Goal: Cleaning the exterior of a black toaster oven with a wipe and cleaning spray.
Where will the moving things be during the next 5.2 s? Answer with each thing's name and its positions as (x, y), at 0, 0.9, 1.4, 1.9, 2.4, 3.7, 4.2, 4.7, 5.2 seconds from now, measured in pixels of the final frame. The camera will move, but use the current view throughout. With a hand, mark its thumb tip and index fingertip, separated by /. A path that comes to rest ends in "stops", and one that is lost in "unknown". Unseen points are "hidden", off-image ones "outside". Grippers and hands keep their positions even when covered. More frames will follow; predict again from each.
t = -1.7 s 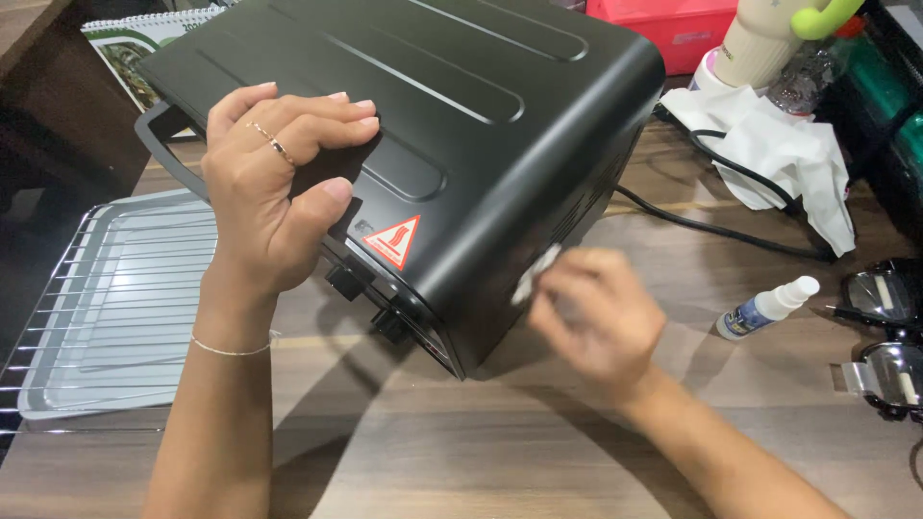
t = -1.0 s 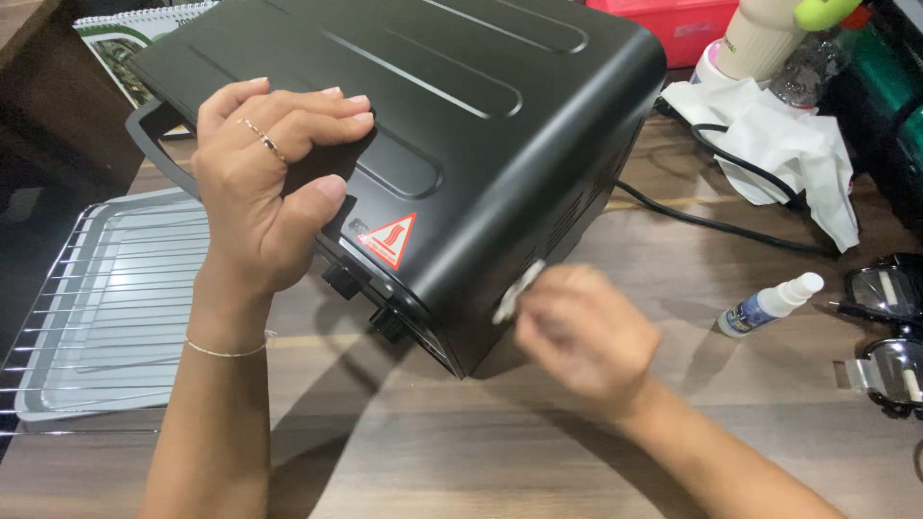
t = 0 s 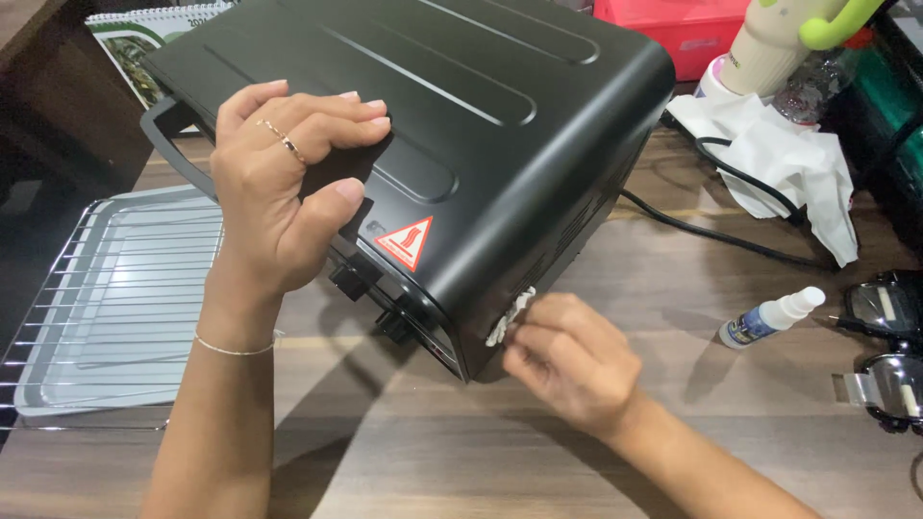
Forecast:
small crumpled white wipe: (509, 317) (580, 230) (560, 252) (570, 238) (591, 212) (574, 238) (582, 221) (551, 254) (558, 249)
black toaster oven: (427, 156) (421, 158) (416, 152) (414, 156) (414, 154) (414, 159) (411, 160) stops
right hand: (503, 335)/(523, 330) (582, 244)/(589, 233) (560, 266)/(571, 257) (569, 251)/(577, 245) (592, 229)/(604, 216) (575, 252)/(581, 244) (583, 232)/(597, 232) (544, 278)/(547, 276) (556, 264)/(565, 255)

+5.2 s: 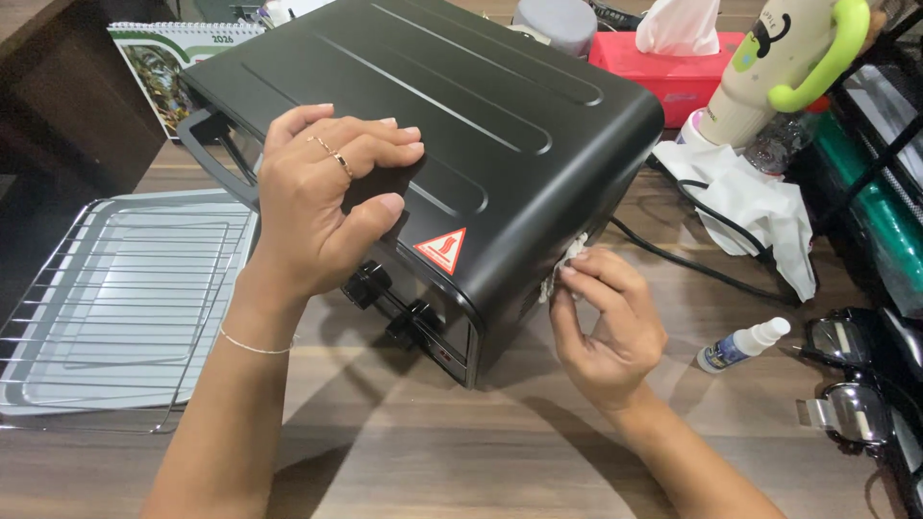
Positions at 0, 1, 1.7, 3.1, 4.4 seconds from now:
small crumpled white wipe: (564, 267) (572, 258) (639, 179) (615, 190) (627, 185)
black toaster oven: (438, 180) (436, 181) (445, 166) (475, 162) (468, 164)
right hand: (560, 280)/(570, 271) (560, 296)/(566, 277) (630, 199)/(643, 172) (614, 203)/(659, 196) (622, 199)/(649, 176)

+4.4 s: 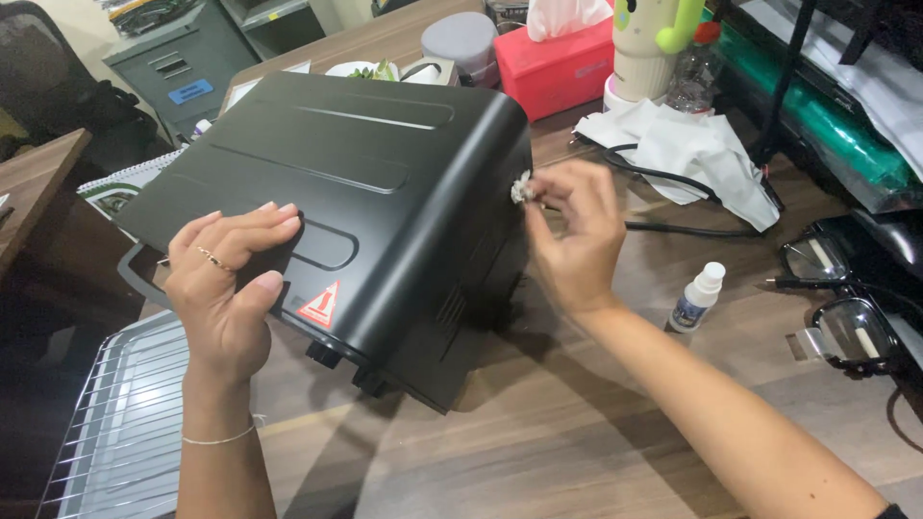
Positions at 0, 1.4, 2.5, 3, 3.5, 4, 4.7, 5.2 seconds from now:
small crumpled white wipe: (522, 187) (522, 202) (512, 218) (523, 192) (517, 156) (524, 162) (525, 147) (529, 196)
black toaster oven: (350, 223) (349, 226) (345, 224) (344, 222) (338, 225) (325, 226) (317, 230) (314, 229)
right hand: (525, 201)/(536, 174) (533, 212)/(530, 201) (525, 227)/(518, 217) (530, 203)/(526, 194) (519, 186)/(520, 151) (532, 203)/(526, 164) (531, 165)/(530, 143) (532, 210)/(534, 204)

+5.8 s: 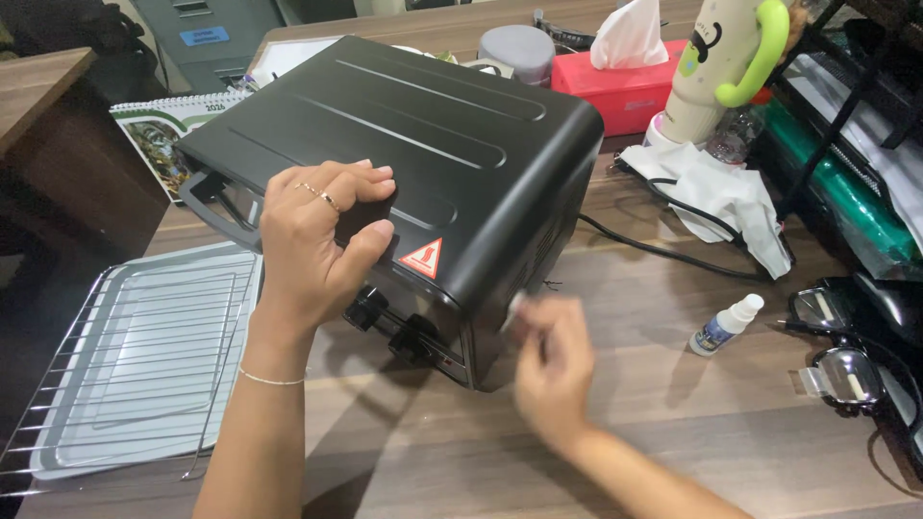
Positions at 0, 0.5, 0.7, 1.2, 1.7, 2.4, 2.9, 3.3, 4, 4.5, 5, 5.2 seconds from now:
small crumpled white wipe: (515, 307) (583, 247) (563, 283) hidden hidden (581, 319) (598, 246) (588, 231) (570, 237) (566, 234) (509, 330) (549, 264)
thin black twist tie: (552, 284) (552, 284) (551, 281) (622, 311) (681, 299) (638, 255) stops
right hand: (528, 327)/(521, 313) (586, 262)/(588, 245) (568, 296)/(562, 270) (611, 350)/(626, 344) (634, 307)/(639, 298) (576, 321)/(574, 304) (597, 259)/(596, 242) (590, 244)/(588, 222) (571, 248)/(580, 236) (571, 238)/(571, 240) (518, 332)/(521, 336) (550, 270)/(557, 275)

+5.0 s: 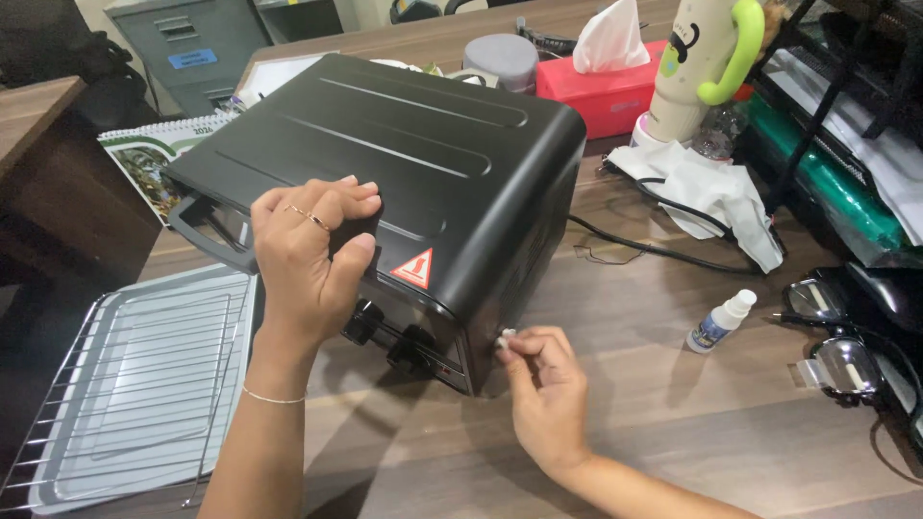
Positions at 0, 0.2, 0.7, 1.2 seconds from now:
small crumpled white wipe: (505, 339) (542, 271) (503, 354) (561, 242)
right hand: (514, 340)/(517, 344) (544, 276)/(551, 281) (515, 348)/(518, 348) (562, 239)/(565, 240)

